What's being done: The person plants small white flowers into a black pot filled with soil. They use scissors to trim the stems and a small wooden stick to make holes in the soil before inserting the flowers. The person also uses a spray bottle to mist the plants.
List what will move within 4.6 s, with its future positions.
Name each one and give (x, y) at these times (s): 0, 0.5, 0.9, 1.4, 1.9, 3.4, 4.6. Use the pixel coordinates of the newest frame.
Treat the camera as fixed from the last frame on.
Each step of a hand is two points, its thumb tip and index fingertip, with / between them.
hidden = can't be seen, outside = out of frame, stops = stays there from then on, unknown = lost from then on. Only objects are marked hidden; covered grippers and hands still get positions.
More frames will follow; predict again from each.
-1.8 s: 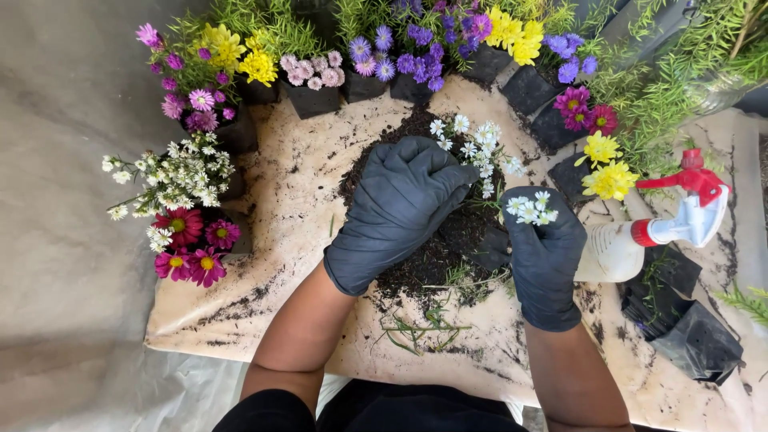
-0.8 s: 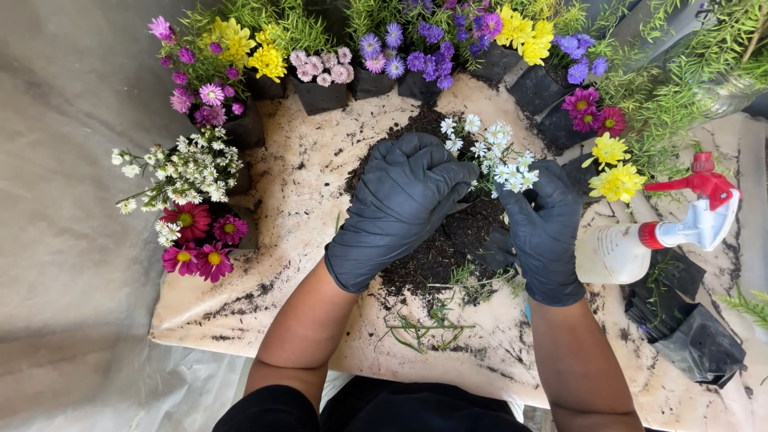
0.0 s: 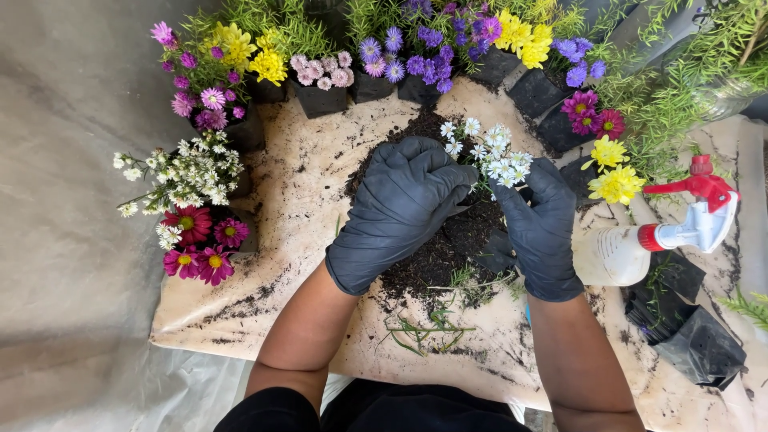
small white flower sprig: (508, 170) (501, 175) (497, 176) (493, 175) (492, 177) (490, 170) (482, 191)
left hand: (476, 182)/(463, 174) (474, 189)/(464, 178) (475, 182)/(461, 172) (476, 183)/(464, 177) (478, 184)/(456, 183) (479, 178)/(458, 185) (356, 179)/(355, 162)
right hand: (494, 179)/(509, 160) (496, 184)/(516, 165) (495, 186)/(516, 167) (487, 182)/(507, 163) (486, 186)/(506, 165) (485, 183)/(502, 164) (540, 294)/(533, 269)

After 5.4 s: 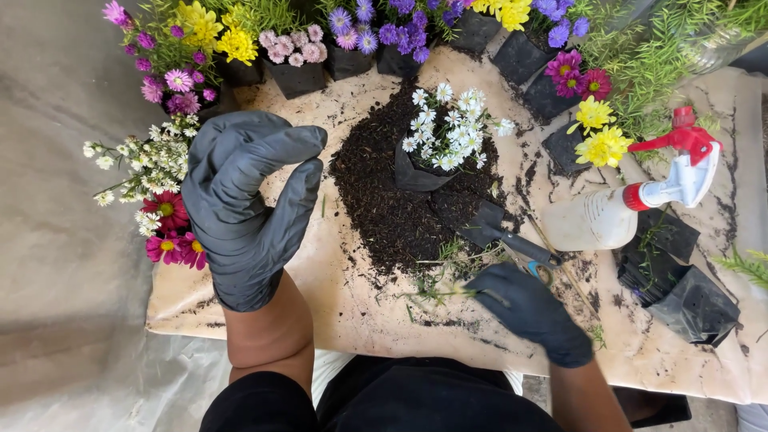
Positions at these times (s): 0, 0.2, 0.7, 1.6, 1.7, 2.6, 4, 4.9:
bunch of green stem clippings: (439, 293) (513, 259) (534, 230) (531, 216) stops
blue and maroon handled scissors: (542, 277) (542, 277) (542, 277) (542, 277) (542, 277) (543, 289) (588, 337) (670, 317)
left hand: (307, 152)/(309, 142) (310, 151)/(311, 143) (318, 154)/(319, 149) (313, 162)/(312, 159) (308, 167)/(308, 161) (302, 163)/(304, 158) (386, 197)/(391, 188) (718, 166)/outside
right hand: (475, 297)/(467, 290) (548, 284)/(540, 269) (545, 264)/(547, 252) (569, 289)/(577, 293) (568, 300)/(582, 321) (535, 306)/(542, 295) (574, 336)/(554, 308) (556, 318)/(547, 296)

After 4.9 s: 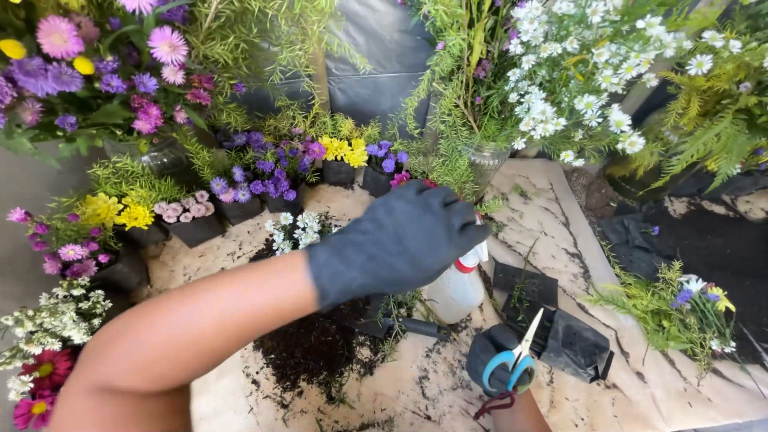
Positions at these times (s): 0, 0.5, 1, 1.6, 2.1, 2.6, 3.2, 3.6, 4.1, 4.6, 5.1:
blue and maroon handled scissors: (510, 370) hidden hidden (571, 244) (593, 165) (589, 156) (594, 167) (590, 166) (558, 344) (461, 366) (450, 368)
branched white daisy sprig: (619, 125) (619, 125) (619, 125) (619, 125) (619, 125) (619, 125) (648, 118) (650, 105) (475, 182) (292, 282) (281, 309)
left hand: (443, 247)/(470, 228) (544, 181)/(556, 139) (547, 206)/(536, 225) (481, 126)/(498, 128) (517, 86)/(536, 87) (525, 103)/(554, 86) (606, 123)/(636, 81) (612, 120)/(633, 83) (475, 200)/(449, 207) (304, 286)/(297, 274) (298, 317)/(288, 291)

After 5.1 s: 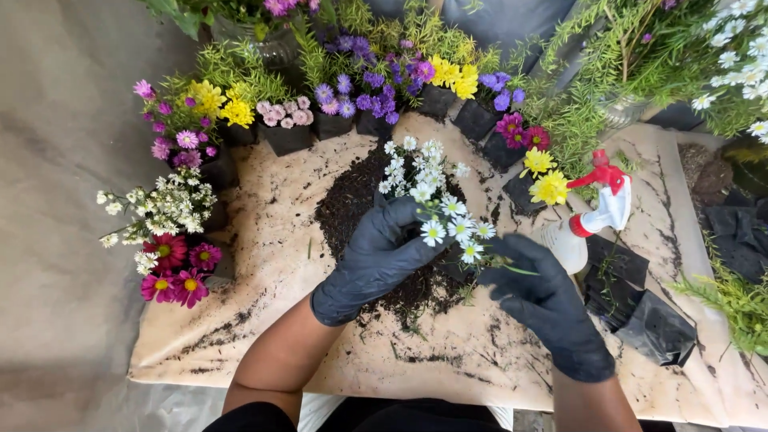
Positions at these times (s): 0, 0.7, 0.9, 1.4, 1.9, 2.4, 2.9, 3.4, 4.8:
branched white daisy sprig: (456, 232) (464, 233) (452, 222) (453, 218) (455, 218) (437, 208) (459, 222) (461, 221) (495, 221)
left hand: (449, 242)/(450, 213) (456, 238)/(459, 217) (445, 228)/(443, 218) (444, 229)/(443, 220) (444, 223)/(440, 224) (431, 214)/(424, 214) (447, 228)/(447, 220) (453, 231)/(450, 217) (456, 229)/(465, 212)
right hand: (500, 302)/(503, 245) (475, 267)/(482, 260) (470, 279)/(476, 258) (468, 270)/(469, 255) (465, 266)/(461, 255) (462, 270)/(458, 265) (468, 267)/(466, 252) (467, 267)/(459, 241) (477, 263)/(475, 259)

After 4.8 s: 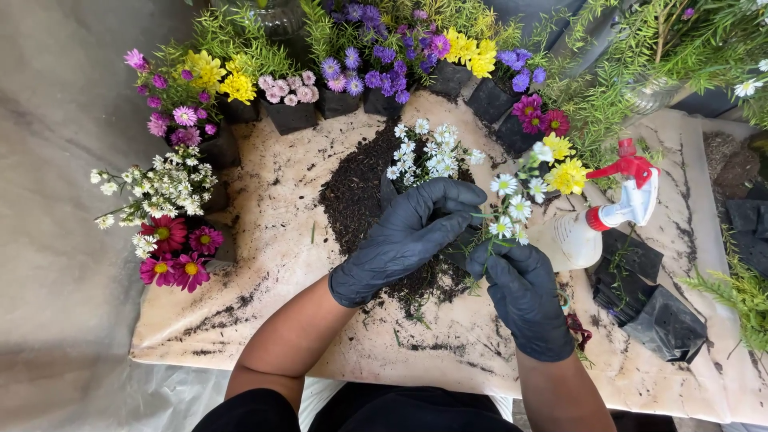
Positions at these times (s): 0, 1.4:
branched white daisy sprig: (511, 210) (498, 219)
left hand: (471, 219)/(481, 202) (476, 230)/(483, 219)
right hand: (490, 253)/(487, 250) (474, 260)/(467, 257)

